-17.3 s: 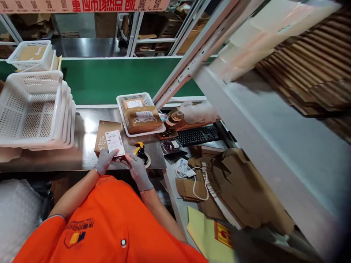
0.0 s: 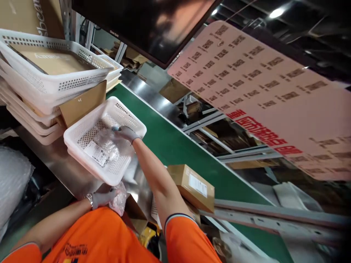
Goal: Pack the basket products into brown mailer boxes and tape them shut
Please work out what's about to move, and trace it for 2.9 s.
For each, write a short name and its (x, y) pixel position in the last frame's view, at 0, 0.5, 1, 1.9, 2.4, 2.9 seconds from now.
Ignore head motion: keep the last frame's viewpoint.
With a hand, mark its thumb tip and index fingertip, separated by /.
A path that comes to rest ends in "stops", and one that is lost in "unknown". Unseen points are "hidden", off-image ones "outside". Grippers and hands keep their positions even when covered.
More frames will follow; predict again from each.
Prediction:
pink bubble-wrapped product: (118, 198) (115, 201) (126, 204) (158, 226) hidden hidden
round light-blue jar: (115, 131) (114, 134) (142, 208) (163, 236) hidden hidden
left hand: (123, 191)/(118, 195) (120, 186)/(114, 193) (132, 190)/(127, 197) (157, 224)/(149, 233) (142, 222)/(137, 227) unknown
right hand: (114, 133)/(116, 134) (110, 140)/(112, 131) (142, 200)/(139, 196) (154, 234)/(154, 232) (130, 217)/(127, 214) (129, 173)/(126, 169)

